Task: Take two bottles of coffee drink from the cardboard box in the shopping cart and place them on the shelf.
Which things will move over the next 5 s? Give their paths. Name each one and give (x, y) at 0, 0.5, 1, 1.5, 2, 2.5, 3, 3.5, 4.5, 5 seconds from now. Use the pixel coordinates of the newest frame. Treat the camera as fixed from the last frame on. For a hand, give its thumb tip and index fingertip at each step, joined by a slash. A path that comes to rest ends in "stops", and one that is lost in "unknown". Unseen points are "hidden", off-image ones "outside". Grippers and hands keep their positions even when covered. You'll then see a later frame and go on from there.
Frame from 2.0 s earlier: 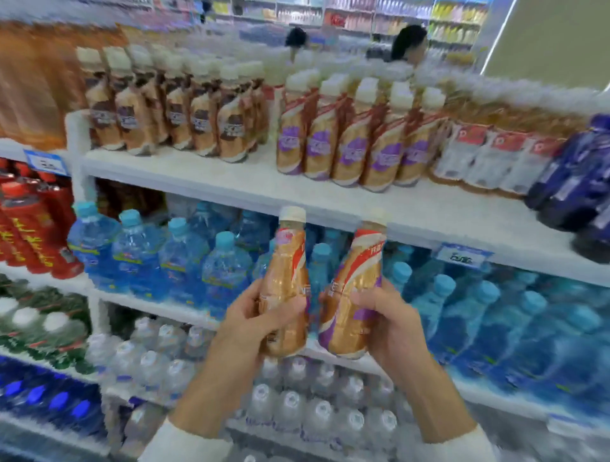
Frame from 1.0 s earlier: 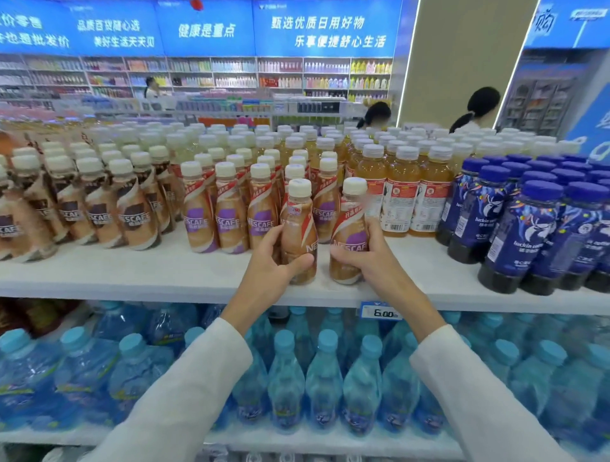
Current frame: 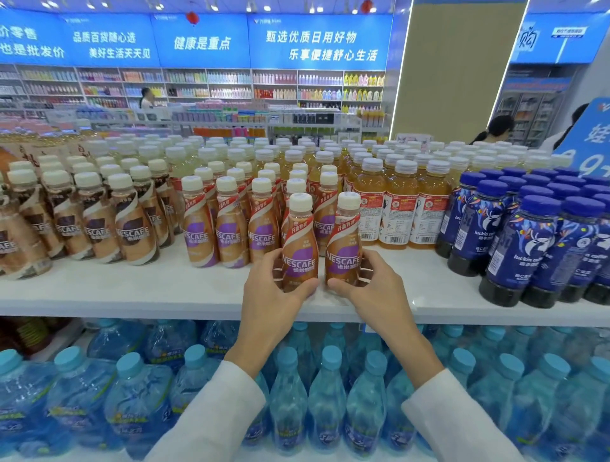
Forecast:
Nescafe coffee bottle with purple label: (299, 243) (232, 244) (183, 239) (179, 235) (178, 238) stops
Nescafe coffee bottle with purple label: (344, 243) (328, 225) (330, 226) (327, 224) (327, 226) (325, 233) stops
left hand: (318, 278)/(286, 247) (251, 278)/(220, 251) (207, 272)/(177, 246) (202, 266)/(174, 242) (195, 282)/(164, 255) outside outside outside outside outside
right hand: (326, 278)/(349, 249) (313, 259)/(332, 234) (315, 255)/(333, 230) (311, 255)/(332, 230) (313, 261)/(338, 232) (172, 438)/(176, 396) outside outside outside outside

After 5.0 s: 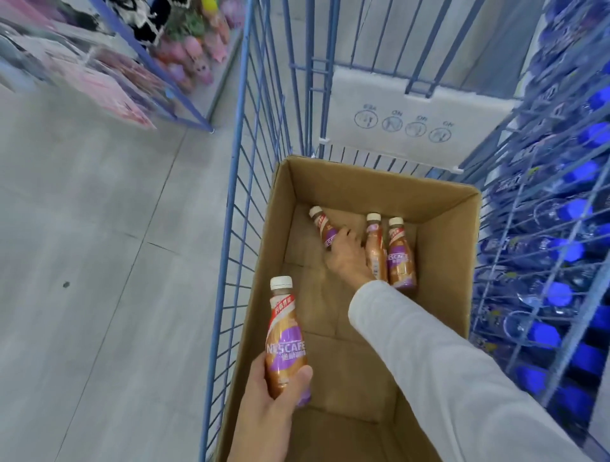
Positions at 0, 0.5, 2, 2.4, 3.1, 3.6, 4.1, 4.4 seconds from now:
Nescafe coffee bottle with purple label: (285, 343) (265, 444) hidden hidden hidden hidden hidden hidden
Nescafe coffee bottle with purple label: (329, 233) (429, 461) hidden hidden hidden hidden hidden hidden
left hand: (311, 361)/(277, 344) outside/(279, 446) unknown
right hand: (329, 254)/(343, 232) outside/(426, 450) unknown

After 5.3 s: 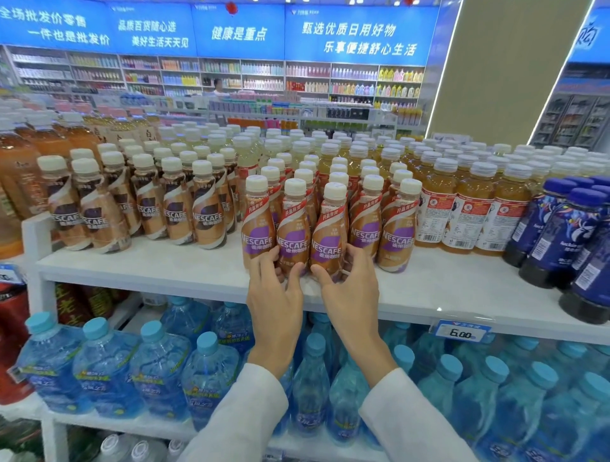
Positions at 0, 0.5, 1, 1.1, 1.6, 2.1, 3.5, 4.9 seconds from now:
left hand: (299, 262)/(279, 247) (306, 267)/(282, 245) (212, 454)/(188, 433) outside outside outside outside outside
right hand: (315, 262)/(343, 242) (314, 263)/(343, 243) (256, 415)/(261, 379) outside outside outside outside outside

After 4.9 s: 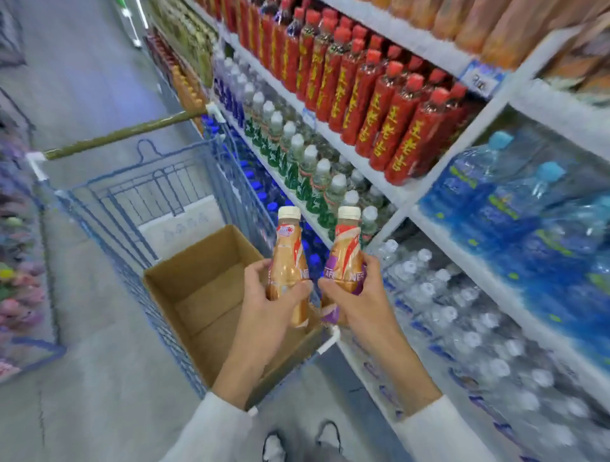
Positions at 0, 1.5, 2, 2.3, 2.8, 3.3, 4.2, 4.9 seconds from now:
Nescafe coffee bottle with purple label: (289, 267) outside outside outside outside outside outside outside
Nescafe coffee bottle with purple label: (344, 266) outside outside outside outside outside outside outside
left hand: (308, 284)/(281, 262) outside outside outside outside outside outside outside
right hand: (319, 279)/(345, 251) outside outside outside outside outside outside outside

